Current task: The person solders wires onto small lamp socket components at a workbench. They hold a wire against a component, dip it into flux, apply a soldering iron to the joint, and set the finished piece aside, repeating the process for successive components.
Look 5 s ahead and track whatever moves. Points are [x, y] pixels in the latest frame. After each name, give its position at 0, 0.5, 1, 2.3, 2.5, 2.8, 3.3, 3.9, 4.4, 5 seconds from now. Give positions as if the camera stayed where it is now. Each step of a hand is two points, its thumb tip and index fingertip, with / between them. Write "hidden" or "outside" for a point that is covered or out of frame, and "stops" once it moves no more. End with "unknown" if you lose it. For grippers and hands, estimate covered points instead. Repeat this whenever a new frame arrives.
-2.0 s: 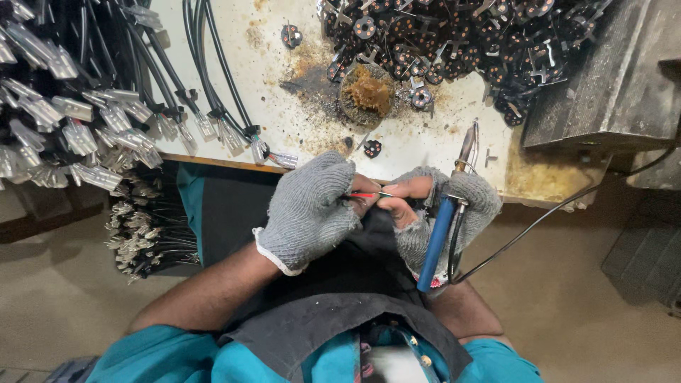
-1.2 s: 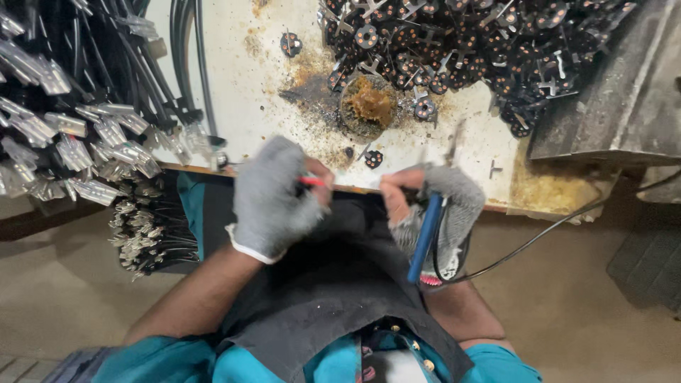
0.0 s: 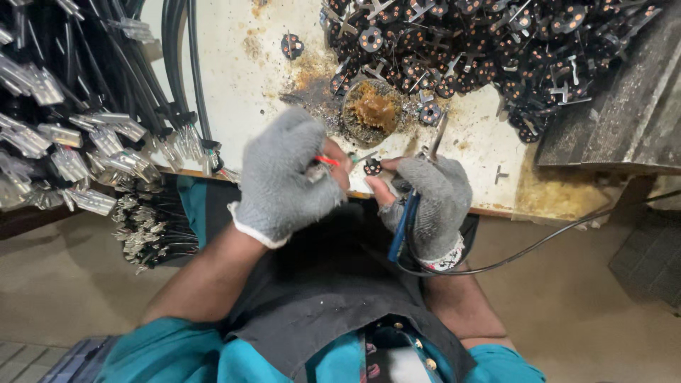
blue-handled soldering iron: [414, 196] [419, 221] [417, 235] [405, 240] [405, 240] [406, 239] [453, 202] [445, 184] [431, 185] [439, 223]
black cable with red and green wires: [321, 160] [351, 175] [356, 176] [361, 175] [360, 174] [360, 174] [361, 171] [360, 172] [346, 176] [355, 203]
round black lamp socket: [372, 166] [372, 166] [372, 166] [372, 166] [372, 166] [372, 166] [372, 166] [372, 166] [373, 165] [377, 179]
left hand: [345, 165]/[331, 157] [359, 184]/[358, 175] [359, 186]/[352, 170] [362, 183]/[355, 166] [363, 183]/[357, 163] [361, 180]/[357, 162] [360, 177]/[358, 162] [364, 179]/[357, 162] [354, 194]/[352, 167] [363, 214]/[358, 202]
right hand: [370, 179]/[389, 165] [386, 231]/[408, 187] [395, 223]/[396, 207] [388, 215]/[398, 236] [388, 216]/[399, 239] [390, 212]/[399, 232] [419, 211]/[438, 167] [400, 168]/[427, 157] [387, 174]/[392, 163] [379, 207]/[400, 203]

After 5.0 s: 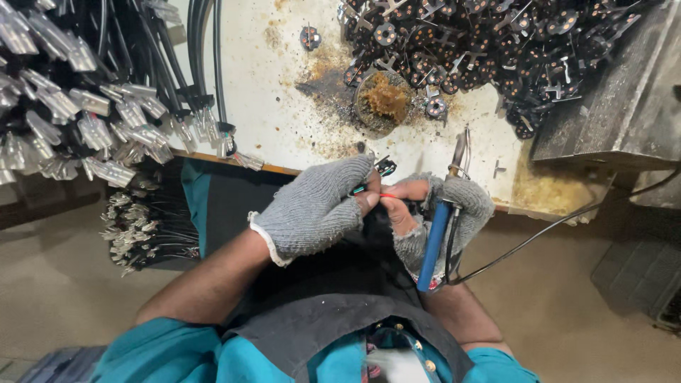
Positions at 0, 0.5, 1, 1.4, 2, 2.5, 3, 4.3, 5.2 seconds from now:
blue-handled soldering iron: [444, 210] [447, 211] [443, 214] [470, 175] [462, 180] [462, 181] [453, 183] [412, 185] [424, 211]
black cable with red and green wires: [364, 190] [362, 194] [358, 193] [330, 101] [335, 100] [337, 102] [316, 115] [348, 172] [353, 169]
round black lamp socket: [386, 167] [388, 170] [373, 156] [343, 61] [346, 61] [349, 61] [331, 61] [367, 162] [368, 161]
left hand: [373, 200]/[366, 190] [368, 208]/[364, 197] [371, 210]/[357, 201] [354, 110]/[337, 103] [359, 107]/[343, 97] [359, 111]/[345, 103] [347, 114]/[332, 111] [357, 177]/[349, 166] [359, 168]/[353, 160]
right hand: [386, 195]/[407, 191] [387, 198]/[395, 197] [385, 205]/[392, 204] [421, 150]/[478, 149] [411, 164]/[439, 153] [410, 161]/[427, 162] [405, 157]/[418, 158] [370, 178]/[380, 157] [392, 224]/[398, 185]

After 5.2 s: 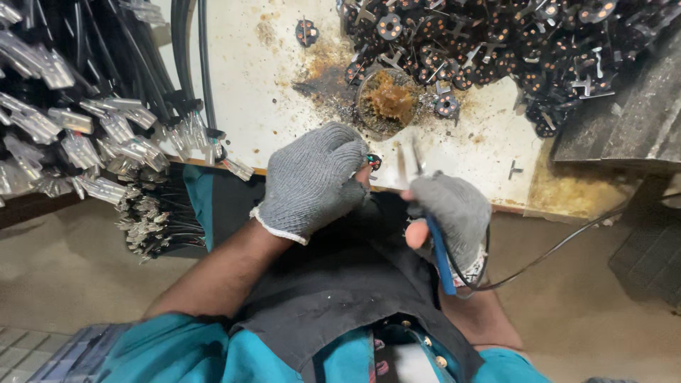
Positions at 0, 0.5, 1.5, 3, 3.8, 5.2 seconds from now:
blue-handled soldering iron: [431, 218] [416, 228] [424, 228] [507, 129] [436, 182] [430, 184]
round black lamp socket: [447, 106] [447, 106] [447, 106] [448, 104] [405, 161] [403, 154]
right hand: [397, 233]/[405, 188] [395, 216]/[396, 202] [401, 220]/[406, 204] [454, 104]/[515, 86] [408, 163]/[412, 159] [390, 165]/[403, 152]

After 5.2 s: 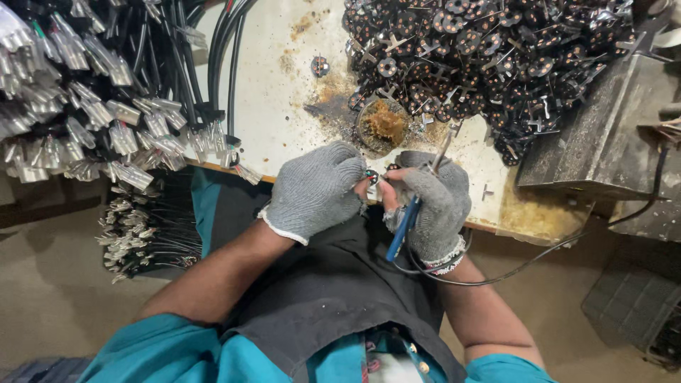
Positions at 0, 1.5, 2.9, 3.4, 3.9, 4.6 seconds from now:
blue-handled soldering iron: [416, 198] [417, 194] [482, 246] [443, 245] [436, 256] [439, 244]
black cable with red and green wires: [215, 69] [215, 69] [361, 224] [361, 229] [364, 220] [349, 221]
right hand: [382, 181]/[394, 170] [406, 177]/[405, 161] [419, 224]/[425, 216] [379, 228]/[393, 222] [380, 235]/[390, 231] [380, 237]/[386, 232]

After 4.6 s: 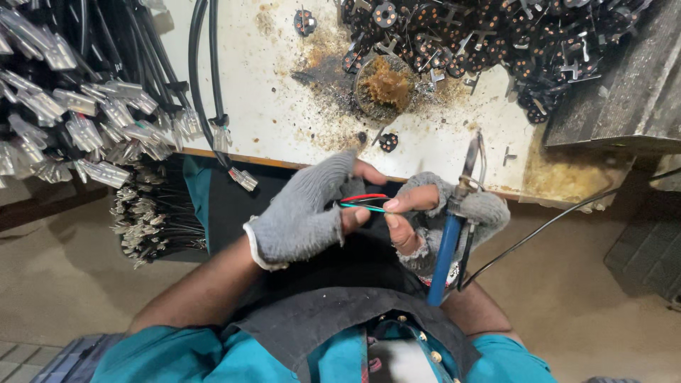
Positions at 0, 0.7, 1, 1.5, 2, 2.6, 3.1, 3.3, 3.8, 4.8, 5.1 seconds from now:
blue-handled soldering iron: [455, 218] [457, 204] [457, 207] [459, 163] [437, 170] [464, 185] [429, 219] [431, 217] [426, 217] [426, 217] [417, 223]
black cable with red and green wires: [351, 202] [359, 195] [358, 198] [328, 104] [331, 99] [362, 156] [368, 153] stops
left hand: [369, 215]/[369, 187] [373, 204]/[368, 191] [371, 210]/[368, 197] [352, 117]/[338, 108] [358, 102]/[338, 92] [368, 164]/[360, 155] [374, 163]/[363, 155] [368, 172]/[364, 154] [371, 163]/[362, 153] stops
right hand: [389, 214]/[395, 208] [392, 199]/[402, 189] [394, 202]/[401, 195] [410, 149]/[422, 149] [397, 155]/[404, 140] [425, 183]/[432, 150] [415, 194]/[422, 187] [409, 201]/[410, 190] [403, 205]/[405, 189] [402, 207]/[405, 190] [397, 212]/[400, 203]

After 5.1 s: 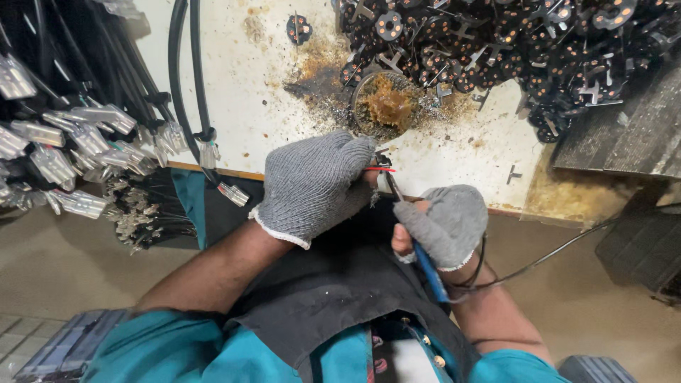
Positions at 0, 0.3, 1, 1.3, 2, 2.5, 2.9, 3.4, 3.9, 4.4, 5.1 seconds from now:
blue-handled soldering iron: [415, 236] [414, 236] [427, 226] [424, 222] [459, 182] [450, 185] [453, 196] [452, 200] [459, 238] [478, 193] [459, 195]
black cable with red and green wires: [369, 168] [367, 169] [367, 168] [369, 168] [370, 165] [363, 169] [367, 186] [363, 190] [346, 200] [330, 108] [318, 125]
round black lamp socket: [383, 162] [383, 162] [383, 162] [383, 162] [383, 162] [381, 164] [389, 172] [384, 165] [364, 158] [342, 69] [317, 73]
left hand: [371, 176]/[360, 167] [372, 177]/[360, 168] [373, 176]/[359, 167] [375, 176]/[360, 166] [373, 172]/[364, 163] [370, 182]/[363, 166] [377, 194]/[369, 184] [375, 205]/[367, 192] [365, 193]/[356, 186] [353, 116]/[338, 109] [348, 128]/[331, 125]
right hand: [395, 223]/[398, 215] [390, 229]/[392, 215] [405, 211]/[413, 197] [398, 206]/[404, 193] [411, 171]/[451, 143] [398, 177]/[418, 157] [389, 187]/[451, 170] [390, 190]/[414, 184] [400, 199]/[416, 202] [422, 163]/[463, 168] [412, 160]/[422, 159]

